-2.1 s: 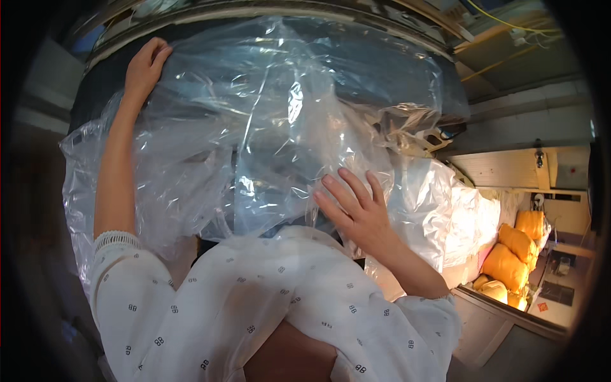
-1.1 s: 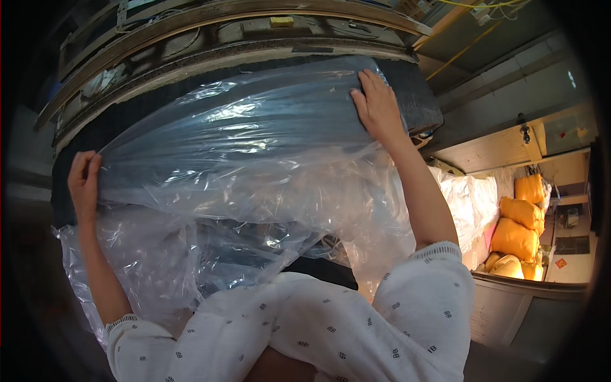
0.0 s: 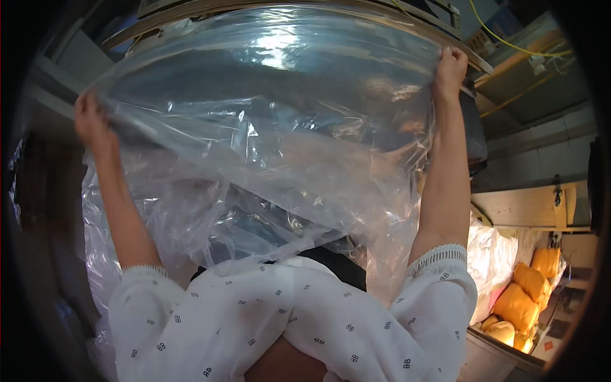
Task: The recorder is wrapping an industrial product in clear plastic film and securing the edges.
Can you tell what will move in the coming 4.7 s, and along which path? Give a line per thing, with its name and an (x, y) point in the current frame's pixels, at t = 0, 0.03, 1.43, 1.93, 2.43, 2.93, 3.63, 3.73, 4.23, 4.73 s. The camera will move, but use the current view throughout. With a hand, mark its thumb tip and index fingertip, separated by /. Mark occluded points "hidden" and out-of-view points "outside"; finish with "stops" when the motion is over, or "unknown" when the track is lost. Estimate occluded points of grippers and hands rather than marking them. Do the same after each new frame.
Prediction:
clear plastic film sheet: (272, 134) (277, 138) (294, 125) (221, 166) (269, 158) (253, 156) (229, 171) (226, 179) (129, 246) (122, 240)
left hand: (106, 92)/(110, 89) (114, 73)/(117, 71) (171, 49)/(170, 52) (103, 159)/(97, 162) (212, 200)/(216, 201) (135, 134)/(132, 138) (89, 222)/(90, 222) (92, 224)/(94, 223) (90, 268)/(93, 250) (75, 282)/(68, 282)
right hand: (443, 54)/(444, 56) (446, 57)/(447, 59) (451, 66)/(453, 72) (428, 103)/(427, 89) (427, 99)/(428, 86) (434, 103)/(438, 91) (401, 28)/(395, 21) (336, 17)/(329, 14) (101, 211)/(108, 196) (146, 143)/(149, 146)

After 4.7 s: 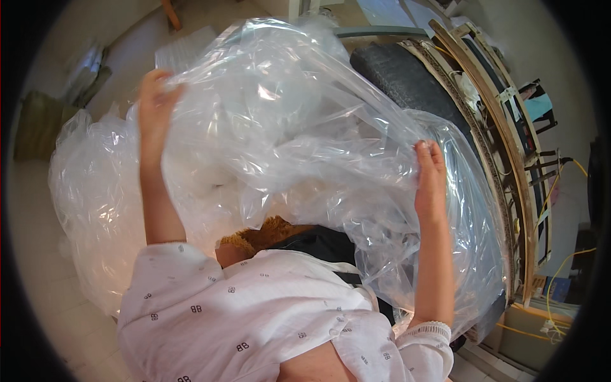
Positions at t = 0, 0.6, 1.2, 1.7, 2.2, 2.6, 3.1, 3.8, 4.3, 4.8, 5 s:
clear plastic film sheet: (325, 158) (337, 175) (437, 304) (439, 362) (467, 318) (441, 316) (422, 351) (438, 329) (439, 314) (449, 320) (445, 318)
left hand: (181, 86)/(171, 72) (421, 271)/(430, 268) (455, 352)/(463, 350) outside/(482, 379) (567, 249)/(566, 245) (557, 291)/(553, 297) (472, 341)/(470, 340) (478, 335)/(475, 330) (484, 312)/(482, 307) (460, 346)/(462, 342) (460, 327)/(466, 322)
right hand: (423, 145)/(418, 146) (493, 148)/(459, 141) outside outside outside outside unknown

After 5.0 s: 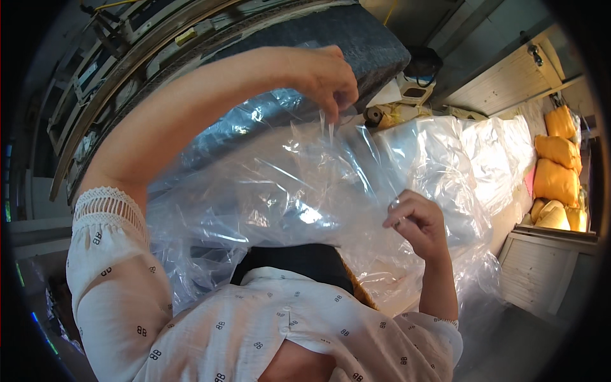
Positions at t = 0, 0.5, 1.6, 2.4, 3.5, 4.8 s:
clear plastic film sheet: (291, 186) (305, 187) (348, 217) (322, 253) (224, 192) (171, 220)
left hand: (336, 129)/(337, 108) (386, 61)/(385, 61) (383, 110)/(389, 107) (65, 152)/(64, 149) (66, 237)/(66, 239) (73, 210)/(74, 211)
right hand: (396, 222)/(392, 222) (418, 227)/(420, 225) (417, 162)/(418, 159) (474, 277)/(474, 276) (377, 20)/(381, 26) (320, 170)/(301, 159)

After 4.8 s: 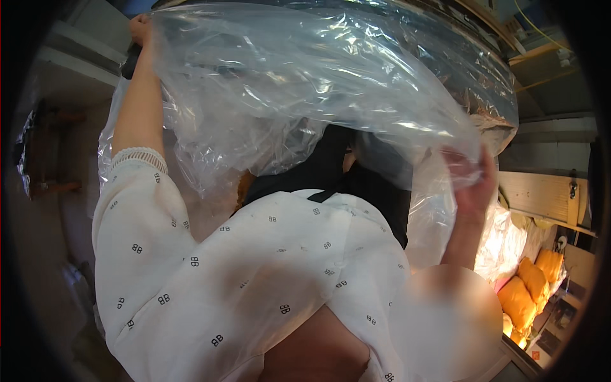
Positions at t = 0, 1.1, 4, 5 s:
clear plastic film sheet: (305, 86) (453, 143) (324, 72) (388, 105)
left hand: (147, 15)/(145, 18) outside (151, 4)/(155, 7) outside

